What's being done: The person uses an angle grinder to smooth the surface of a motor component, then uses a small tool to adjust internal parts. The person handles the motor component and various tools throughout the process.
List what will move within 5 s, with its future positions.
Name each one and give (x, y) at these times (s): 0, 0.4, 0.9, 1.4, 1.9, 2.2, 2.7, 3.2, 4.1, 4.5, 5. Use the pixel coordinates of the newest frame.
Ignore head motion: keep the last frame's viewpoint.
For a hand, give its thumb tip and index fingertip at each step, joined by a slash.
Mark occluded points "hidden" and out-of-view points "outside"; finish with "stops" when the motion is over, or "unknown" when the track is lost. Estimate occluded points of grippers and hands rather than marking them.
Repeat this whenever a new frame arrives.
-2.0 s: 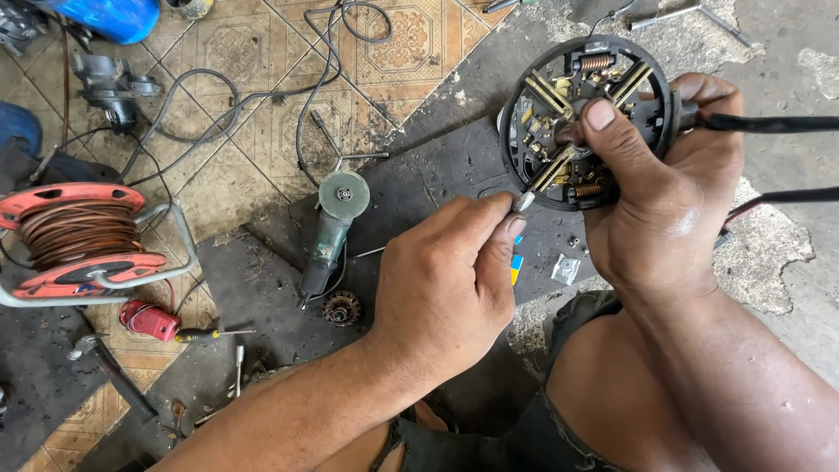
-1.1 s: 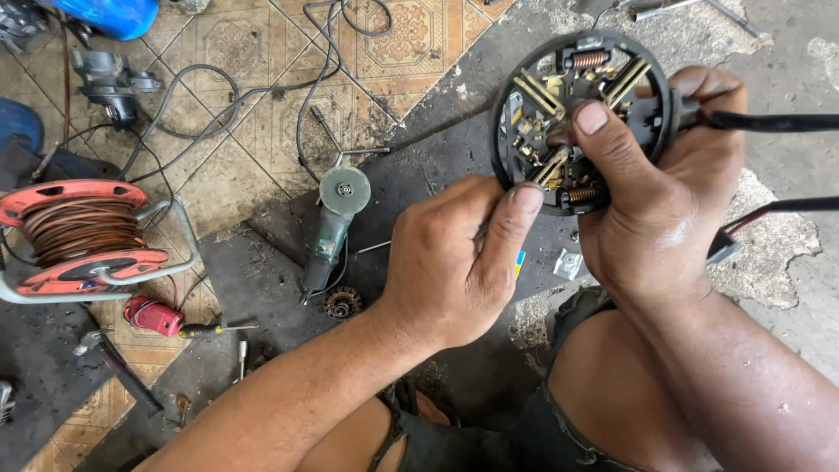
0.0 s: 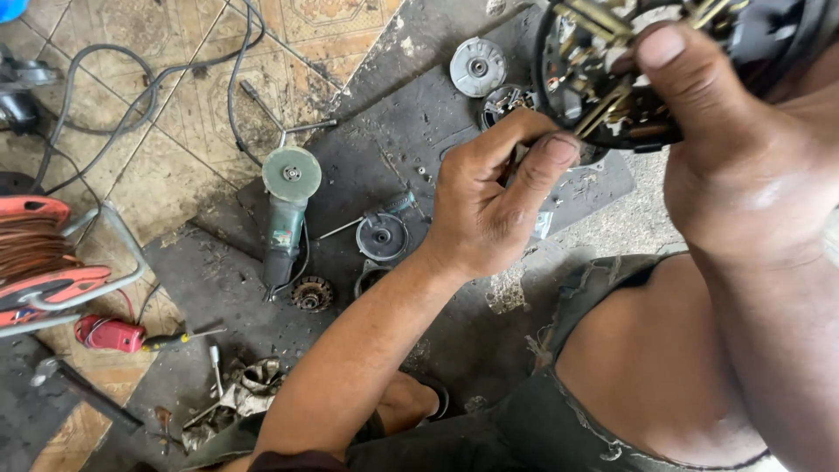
round black motor brush holder with cable: (675, 50) (706, 26) (586, 81) (481, 111) (416, 148) (435, 187) (492, 90) (525, 61) (500, 100) (483, 123) (490, 84)
small flat screwdriver with yellow handle: (514, 164) (377, 250) (379, 229) (384, 178) (354, 175) (372, 193) (362, 186) (353, 179) (444, 190) (438, 213) (442, 195)
left hand: (563, 153)/(582, 147) (429, 208)/(432, 199) (426, 228)/(421, 229) (435, 171)/(425, 203) (377, 176)/(377, 199) (398, 188)/(389, 205) (346, 179)/(346, 205) (361, 215)/(374, 219) (438, 219)/(427, 177) (433, 235)/(424, 221) (427, 220)/(435, 256)
right hand: (673, 8)/outside outside (565, 81)/outside (506, 53)/(506, 36) (470, 166)/(474, 140) (448, 190)/(451, 145) (508, 74)/(502, 60) (544, 47)/(561, 8) (489, 109)/(537, 12) (473, 121)/(500, 33) (483, 92)/outside

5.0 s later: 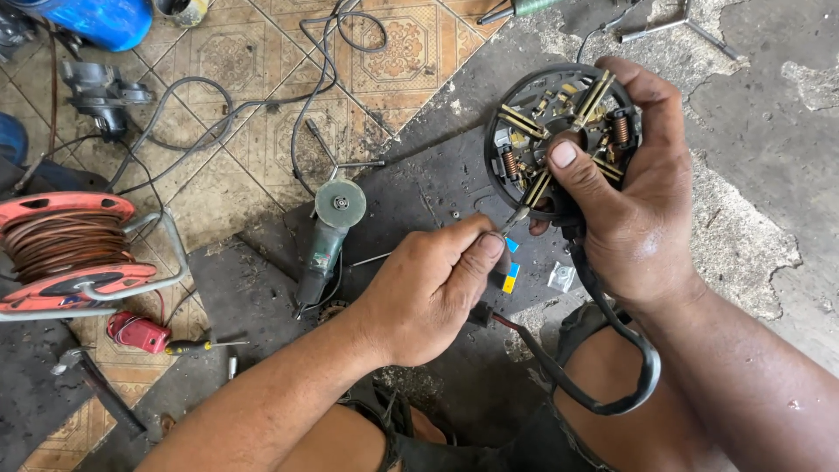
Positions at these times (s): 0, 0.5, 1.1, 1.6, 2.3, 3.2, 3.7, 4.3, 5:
round black motor brush holder with cable: (561, 142) (572, 132) (583, 129) (584, 132) (594, 129) (585, 144) (580, 146) (566, 166) (642, 199)
small flat screwdriver with yellow handle: (510, 223) (514, 201) (516, 211) (516, 196) (518, 198) (505, 215) (506, 217) hidden hidden
left hand: (499, 241)/(495, 275) (510, 220)/(505, 239) (512, 232)/(510, 264) (514, 216)/(510, 245) (518, 227)/(509, 233) (501, 239)/(489, 216) (501, 241)/(491, 230) (519, 235)/(500, 256) (545, 263)/(535, 265)
right hand: (557, 146)/(607, 75) (566, 128)/(622, 96) (580, 132)/(641, 91) (581, 132)/(645, 96) (590, 137)/(667, 96) (577, 156)/(643, 96) (580, 156)/(634, 96) (558, 194)/(634, 108) (609, 249)/(787, 147)

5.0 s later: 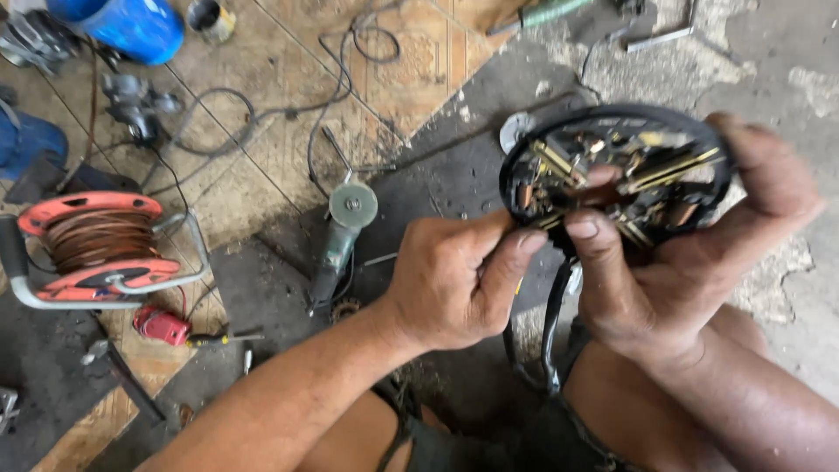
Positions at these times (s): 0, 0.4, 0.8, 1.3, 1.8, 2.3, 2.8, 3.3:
round black motor brush holder with cable: (616, 177) (670, 146) (801, 72) (778, 100) (679, 97) (646, 120) (556, 166) (571, 170)
small flat screwdriver with yellow handle: hidden (521, 214) (478, 203) (428, 221) (377, 241) (397, 156) (488, 179) hidden
left hand: (532, 236)/(526, 243) (572, 209)/(580, 190) (503, 200)/(500, 209) (470, 233)/(458, 231) (454, 172)/(448, 166) (420, 165)/(445, 153) (483, 197)/(503, 143) (506, 193)/(522, 152)
right hand: (589, 223)/(738, 127) (642, 185)/(797, 103) (797, 86)/(772, 71) (793, 99)/(794, 81) (701, 96)/(723, 91) (649, 133)/(676, 61) (565, 177)/(582, 121) (562, 147)/(570, 115)

